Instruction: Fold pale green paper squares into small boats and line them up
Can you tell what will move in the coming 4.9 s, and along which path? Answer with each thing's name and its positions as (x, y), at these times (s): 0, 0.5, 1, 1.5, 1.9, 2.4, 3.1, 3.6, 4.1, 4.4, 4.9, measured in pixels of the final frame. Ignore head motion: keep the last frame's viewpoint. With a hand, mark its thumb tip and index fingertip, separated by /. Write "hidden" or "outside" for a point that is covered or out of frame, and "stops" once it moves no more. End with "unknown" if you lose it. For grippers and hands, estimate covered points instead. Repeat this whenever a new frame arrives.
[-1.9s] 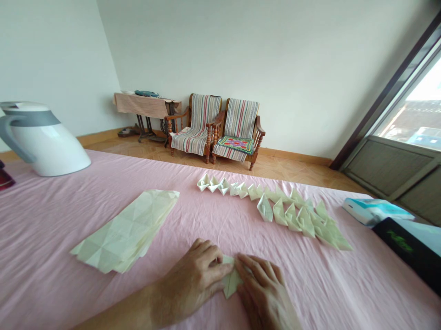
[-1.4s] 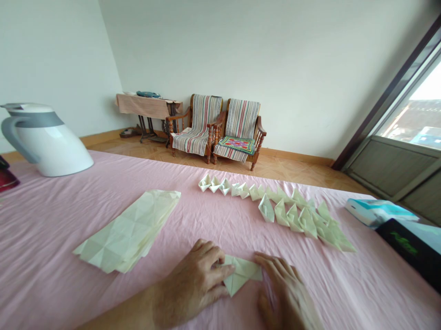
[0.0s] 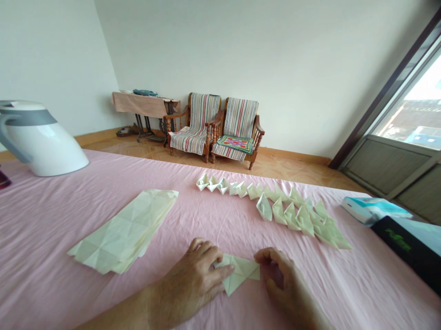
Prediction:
left hand: (226, 286)/(233, 275) (225, 284)/(233, 276) (222, 282)/(234, 275) (223, 283)/(235, 275) (224, 283)/(233, 276) (225, 282)/(232, 276) (225, 282)/(233, 275) (225, 282)/(233, 276) (217, 287)/(227, 262) (209, 270)/(220, 263) (209, 261)/(220, 263)
right hand: (268, 275)/(258, 262) (264, 271)/(252, 264) (257, 263)/(252, 268) (255, 263)/(253, 269) (259, 264)/(254, 261) (264, 270)/(250, 272) (263, 287)/(245, 270) (259, 289)/(242, 272) (260, 289)/(241, 273) (263, 292)/(243, 274) (262, 292)/(242, 273)

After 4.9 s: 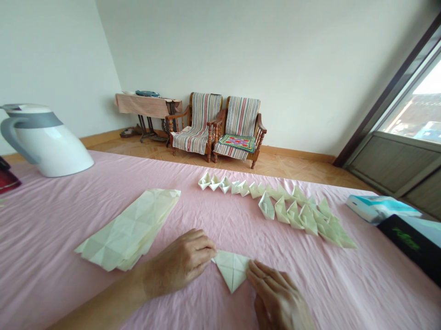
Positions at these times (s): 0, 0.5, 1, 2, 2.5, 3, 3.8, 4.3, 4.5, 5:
pale green folded paper: (232, 270) (233, 269) (233, 269) (233, 269) (233, 270) (233, 269) (234, 269) (239, 245) (228, 259) (238, 265)
left hand: (212, 259)/(222, 262) (214, 251)/(215, 259) (212, 251)/(212, 260) (215, 259)/(218, 269) (219, 265)/(223, 273) (212, 257)/(216, 254) (211, 250)/(212, 260) (215, 246)/(219, 223) (218, 251)/(223, 230) (230, 256)/(233, 241)
right hand: (264, 291)/(245, 271) (264, 291)/(245, 271) (262, 289)/(244, 271) (264, 288)/(247, 268) (262, 281)/(248, 267) (258, 269)/(253, 264) (259, 270)/(252, 261) (257, 271)/(250, 271) (249, 280)/(242, 276) (247, 277)/(239, 276)

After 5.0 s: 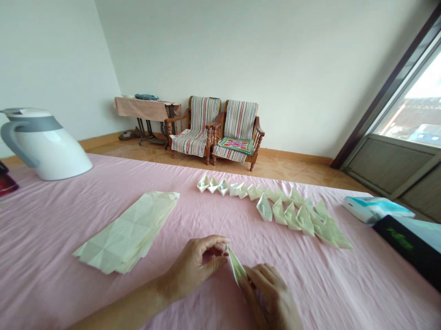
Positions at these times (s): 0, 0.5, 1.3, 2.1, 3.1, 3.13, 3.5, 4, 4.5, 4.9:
pale green folded paper: (236, 266) (242, 258) (240, 273) stops
left hand: (228, 258)/(232, 243) (241, 279)/(242, 242) (225, 264)/(236, 246) (222, 273)/(246, 266) (237, 290)/(244, 291) (237, 291)/(244, 292) (237, 292)/(241, 294) (238, 323)/(250, 284) outside/(251, 282) outside/(250, 284)
right hand: (245, 278)/(237, 278) (249, 271)/(246, 278) (251, 267)/(252, 271) (256, 275)/(240, 263) (250, 289)/(241, 287) (250, 290)/(241, 288) (259, 291)/(242, 290) (261, 288)/(242, 271) (250, 273)/(236, 252) (253, 277)/(244, 257)

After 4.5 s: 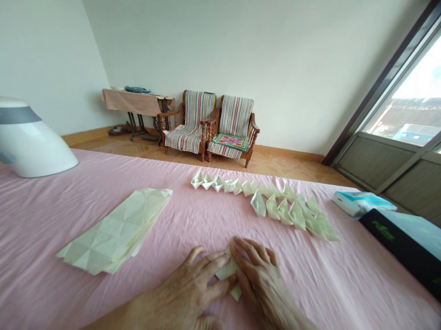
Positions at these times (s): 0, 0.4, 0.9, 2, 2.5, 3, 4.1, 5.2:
left hand: outside/(244, 277) outside/(243, 279) outside/(240, 279) (222, 280)/(220, 282) (218, 269)/(218, 276) (217, 266)/(213, 272) (223, 265)/(231, 266) (222, 266)/(230, 259)
right hand: (243, 268)/(230, 248) (246, 272)/(237, 253) (255, 281)/(241, 272) (247, 277)/(236, 273) (246, 264)/(244, 271) (243, 260)/(247, 267) (246, 259)/(248, 266) (237, 283)/(233, 267)

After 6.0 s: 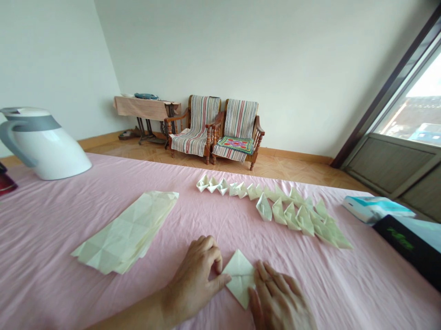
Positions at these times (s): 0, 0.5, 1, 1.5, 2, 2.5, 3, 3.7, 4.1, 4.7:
pale green folded paper: (239, 277) (240, 275) (240, 275) (238, 273) (238, 273) (238, 273) (240, 273) (248, 277) (252, 270) (241, 273)
left hand: (228, 278)/(220, 274) (220, 269)/(223, 268) (223, 275)/(222, 272) (222, 269)/(229, 262) (222, 277)/(231, 271) (220, 277)/(218, 273) (228, 276)/(226, 271) (225, 283)/(247, 265) (219, 279)/(236, 256) (230, 274)/(229, 290)
right hand: (255, 286)/(253, 269) (266, 283)/(257, 272) (257, 277)/(254, 265) (252, 271)/(240, 261) (254, 276)/(241, 265) (251, 269)/(248, 279) (252, 269)/(245, 270) (265, 274)/(251, 268) (266, 273)/(259, 276) (257, 276)/(246, 278)

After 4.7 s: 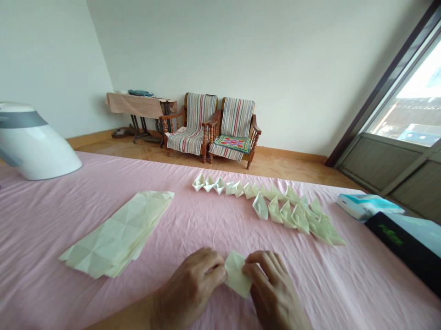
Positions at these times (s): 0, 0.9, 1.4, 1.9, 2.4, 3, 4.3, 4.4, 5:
pale green folded paper: (237, 273) (233, 266) stops
left hand: (226, 274)/(225, 290) (219, 279)/(218, 284) (219, 273)/(216, 279) (215, 274)/(216, 279) (216, 272)/(226, 270) (228, 273)/(240, 274) (215, 288)/(214, 301) (219, 284)/(216, 291) (219, 271)/(223, 276)
right hand: (253, 275)/(243, 278) (247, 273)/(242, 278) (247, 266)/(250, 272) (249, 266)/(253, 276) (249, 266)/(252, 276) (253, 279)/(239, 270) (248, 287)/(236, 271) (247, 287)/(232, 270) (243, 273)/(231, 262)

